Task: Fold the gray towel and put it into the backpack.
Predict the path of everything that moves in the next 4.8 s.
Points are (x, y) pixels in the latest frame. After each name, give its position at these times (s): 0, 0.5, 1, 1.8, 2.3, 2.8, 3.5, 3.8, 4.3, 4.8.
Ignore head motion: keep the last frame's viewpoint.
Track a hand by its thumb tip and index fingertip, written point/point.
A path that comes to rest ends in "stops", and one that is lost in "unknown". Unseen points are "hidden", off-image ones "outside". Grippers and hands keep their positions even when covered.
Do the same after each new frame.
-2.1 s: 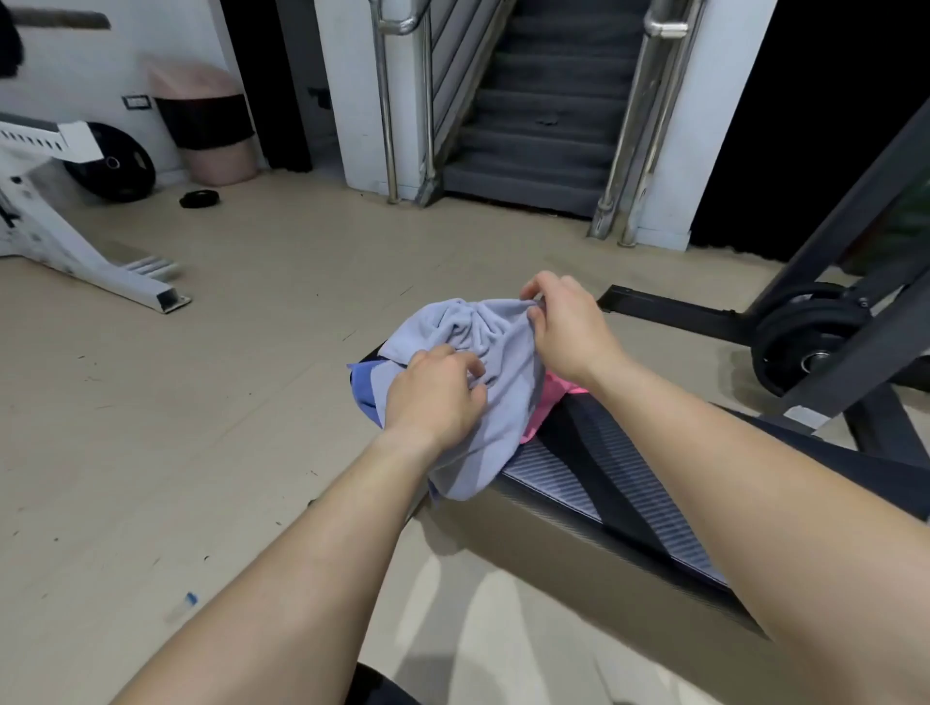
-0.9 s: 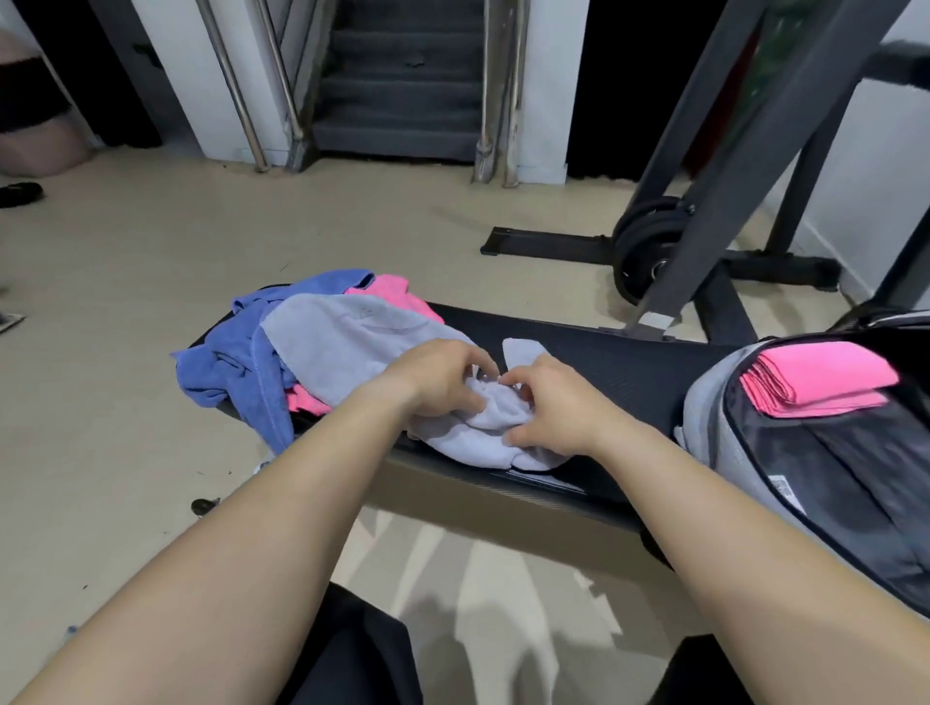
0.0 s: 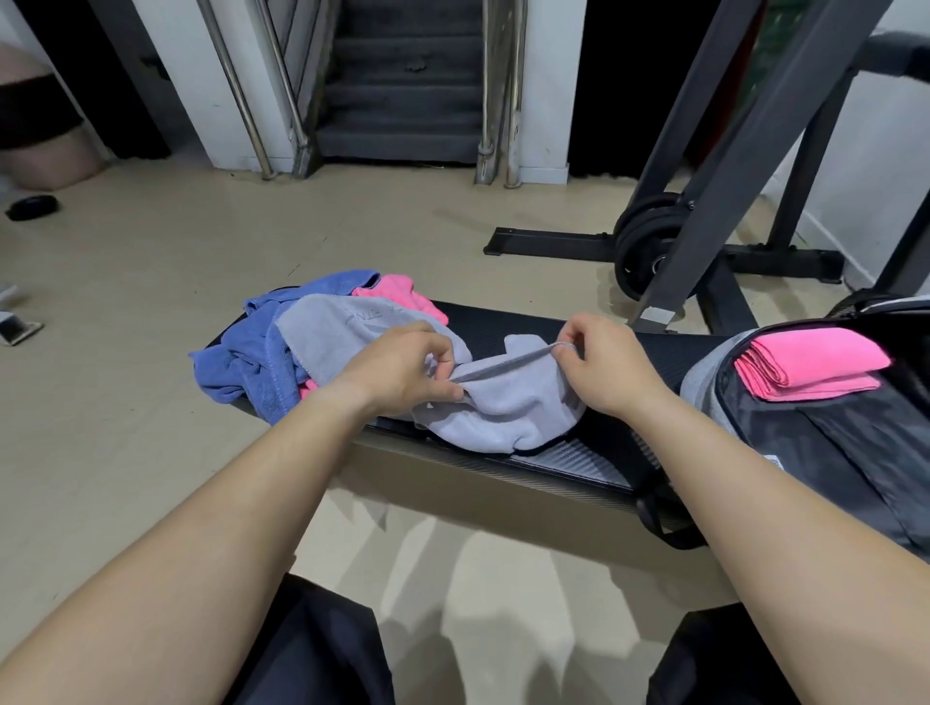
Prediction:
gray towel: (472, 392) (490, 381) (493, 385) (519, 389) (514, 381) (498, 371) (493, 374) (474, 372) (503, 386) (505, 389)
left hand: (465, 394)/(439, 385) (483, 349)/(473, 349) (457, 343)/(474, 346) (468, 330)/(466, 339) (472, 323)/(466, 314) (434, 285)/(417, 290) (470, 310)/(463, 307) (424, 297)/(417, 297) (509, 325)/(501, 323) (523, 340)/(517, 335)
right hand: (558, 341)/(562, 352) (599, 317)/(587, 308) (547, 319)/(535, 329) (567, 315)/(558, 324) (550, 336)/(570, 345) (560, 334)/(578, 332) (551, 330)/(560, 339) (584, 335)/(589, 344) (539, 335)/(541, 338) (540, 337)/(539, 337)

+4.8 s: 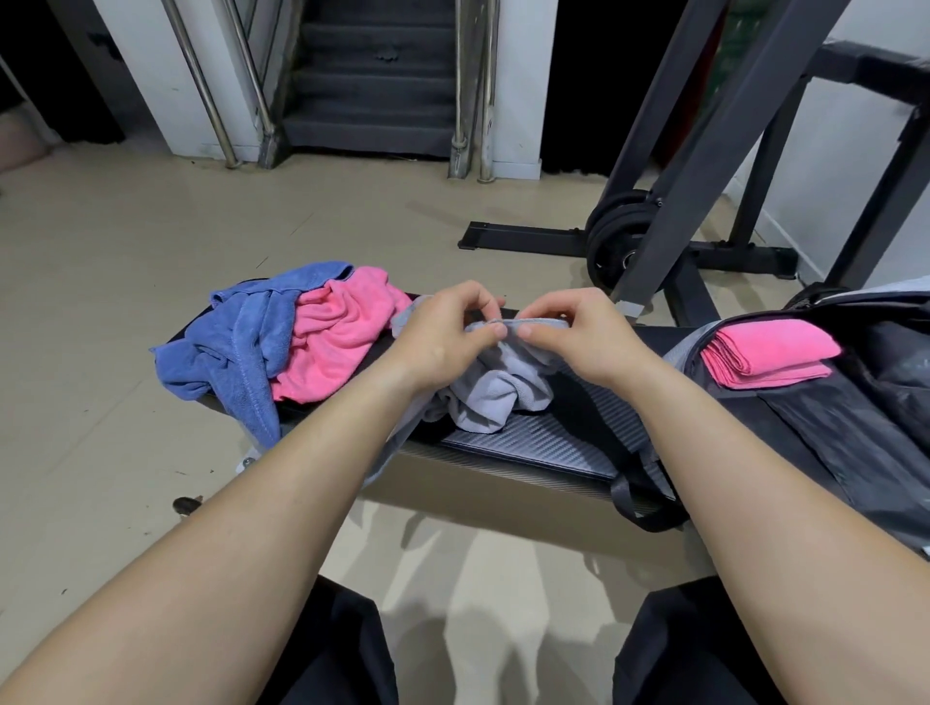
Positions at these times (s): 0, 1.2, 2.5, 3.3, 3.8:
gray towel: (482, 381) (470, 385) (459, 387) (569, 330) (564, 334)
left hand: (500, 332)/(494, 326) (487, 336)/(483, 329) (466, 328)/(462, 331) (485, 404)/(468, 410) (449, 384)/(453, 376)
right hand: (517, 328)/(516, 328) (509, 334)/(508, 330) (513, 312)/(516, 316) (627, 142)/(623, 148) (643, 172)/(639, 179)

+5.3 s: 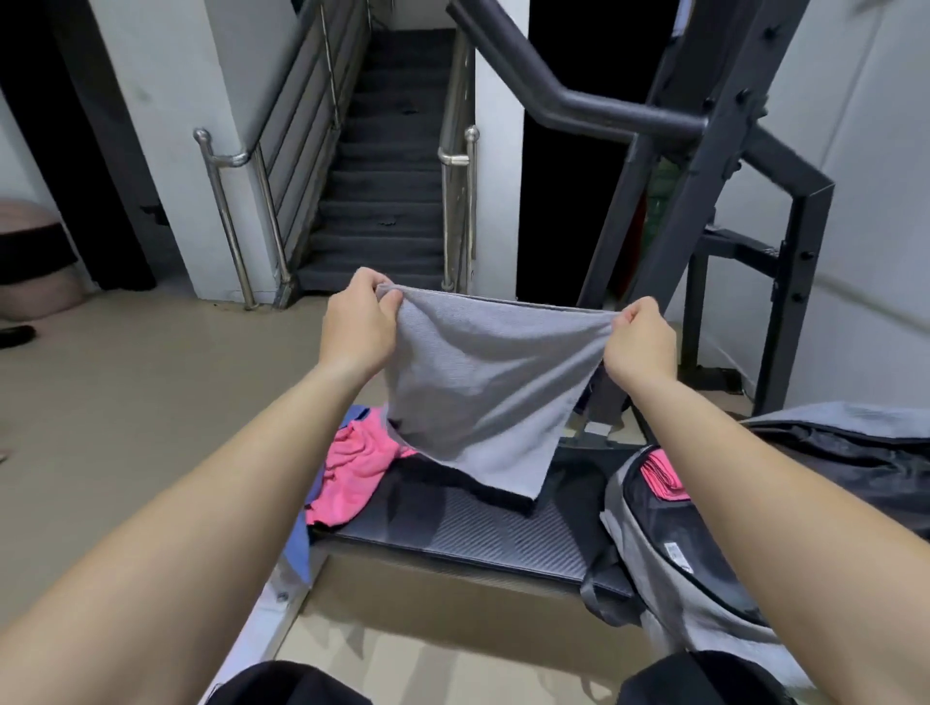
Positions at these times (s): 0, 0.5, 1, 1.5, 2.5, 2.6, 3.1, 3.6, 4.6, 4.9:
gray towel: (487, 381) (487, 443) (476, 425) (498, 495) (499, 479) (499, 478) (499, 468) (486, 484) (484, 501) (484, 501)
left hand: (389, 288)/(388, 290) (349, 325)/(358, 327) (353, 339)/(351, 341) (418, 399)/(418, 399) (400, 511)/(429, 502) (412, 509)/(429, 503) (408, 510)/(407, 506) (394, 531)/(395, 521) (375, 536)/(379, 528) (380, 548)/(378, 544)
right hand: (632, 320)/(624, 324) (612, 320)/(609, 327) (598, 350)/(609, 372) (579, 399)/(578, 408) (485, 524)/(446, 511) (478, 518)/(449, 500) (461, 503)/(434, 500) (478, 540)/(482, 523) (584, 556)/(571, 558) (551, 545)/(584, 563)

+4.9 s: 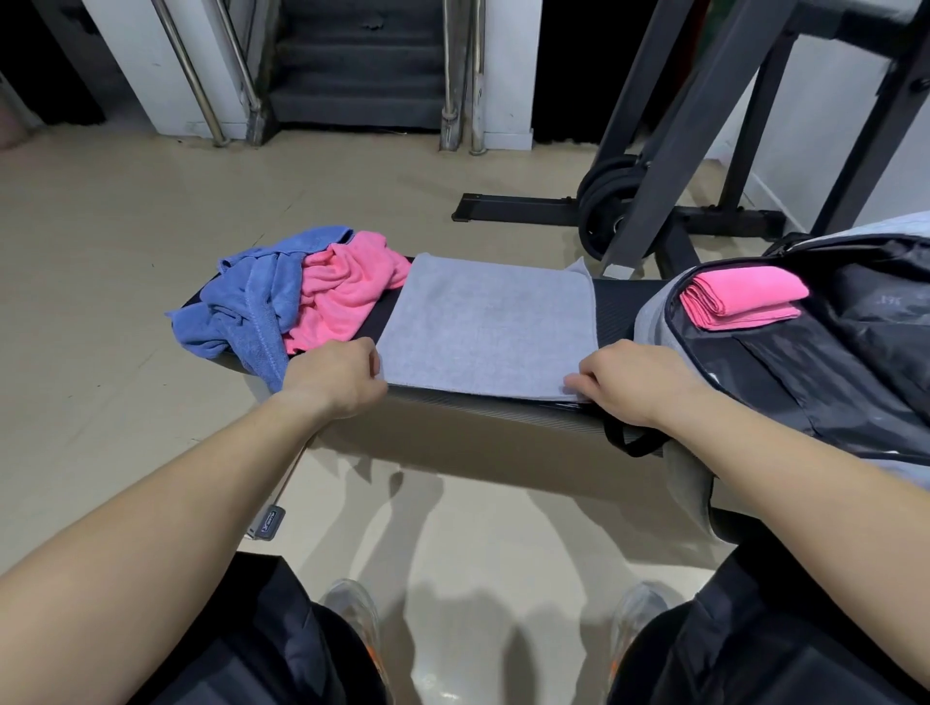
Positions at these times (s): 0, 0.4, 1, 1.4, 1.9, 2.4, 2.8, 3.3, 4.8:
left hand: (372, 377)/(369, 373) (409, 325)/(394, 326) (455, 361)/(434, 321) (412, 411)/(412, 399) (399, 406)/(424, 378) (382, 364)/(390, 358) (397, 382)/(391, 357) (381, 380)/(380, 372) (408, 265)/(401, 266)
right hand: (569, 374)/(606, 393) (574, 398)/(591, 382) (500, 375)/(505, 330) (514, 417)/(514, 403) (548, 408)/(528, 394) (565, 371)/(555, 369) (565, 353)/(558, 353) (584, 401)/(582, 408) (560, 280)/(566, 287)

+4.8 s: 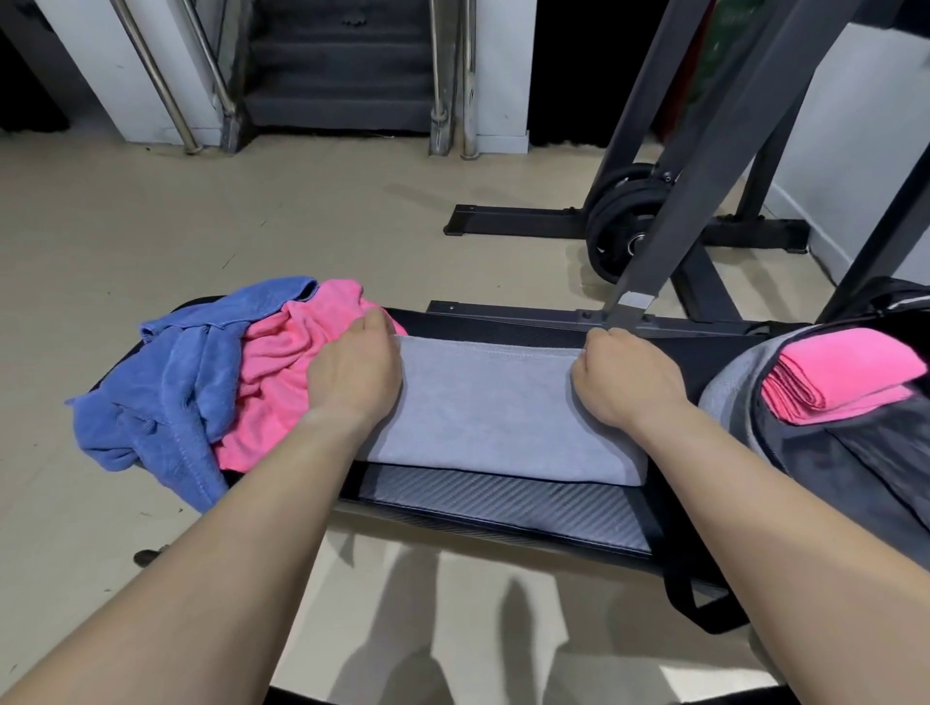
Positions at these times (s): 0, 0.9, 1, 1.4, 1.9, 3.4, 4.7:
gray towel: (497, 410) (495, 426) (497, 434) (487, 439) (459, 410) (503, 417) (491, 428)
left hand: (388, 332)/(379, 330) (440, 432)/(423, 375) (429, 437)/(425, 385) (358, 439)/(338, 420) (350, 361)/(348, 318) (478, 401)/(465, 361) (476, 437)/(470, 379)
right hand: (588, 350)/(596, 355) (532, 441)/(558, 377) (539, 448)/(563, 385) (528, 455)/(518, 398) (465, 452)/(464, 393) (534, 380)/(541, 346) (500, 425)/(493, 370)

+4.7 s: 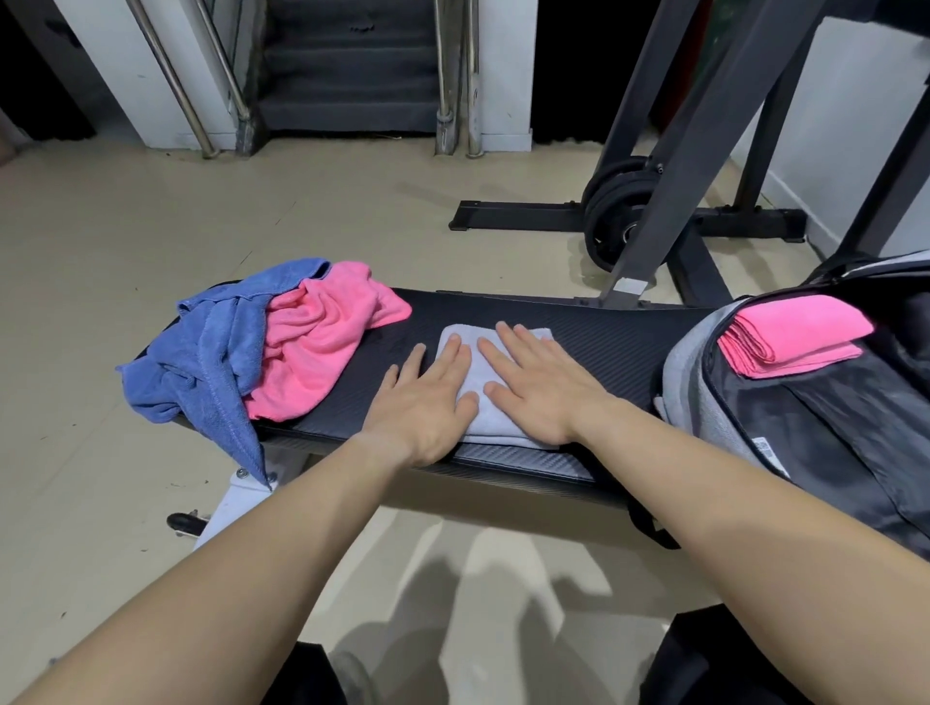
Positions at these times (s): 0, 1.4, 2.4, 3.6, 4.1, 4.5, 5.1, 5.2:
gray towel: (482, 385) (486, 391) (485, 417) (481, 421) (483, 422) (565, 406) (884, 379) (869, 393)
left hand: (470, 391)/(465, 344) (450, 371)/(445, 344) (442, 437)/(443, 415) (449, 376)/(442, 354) (463, 413)/(448, 392) (540, 397)/(514, 369) (833, 376)/(813, 337) (826, 388)/(803, 361)
right hand: (490, 381)/(485, 336) (512, 378)/(519, 354) (517, 389)/(532, 417) (495, 378)/(493, 354) (494, 413)/(499, 395) (574, 419)/(599, 374) (923, 374)/outside (908, 383)/outside

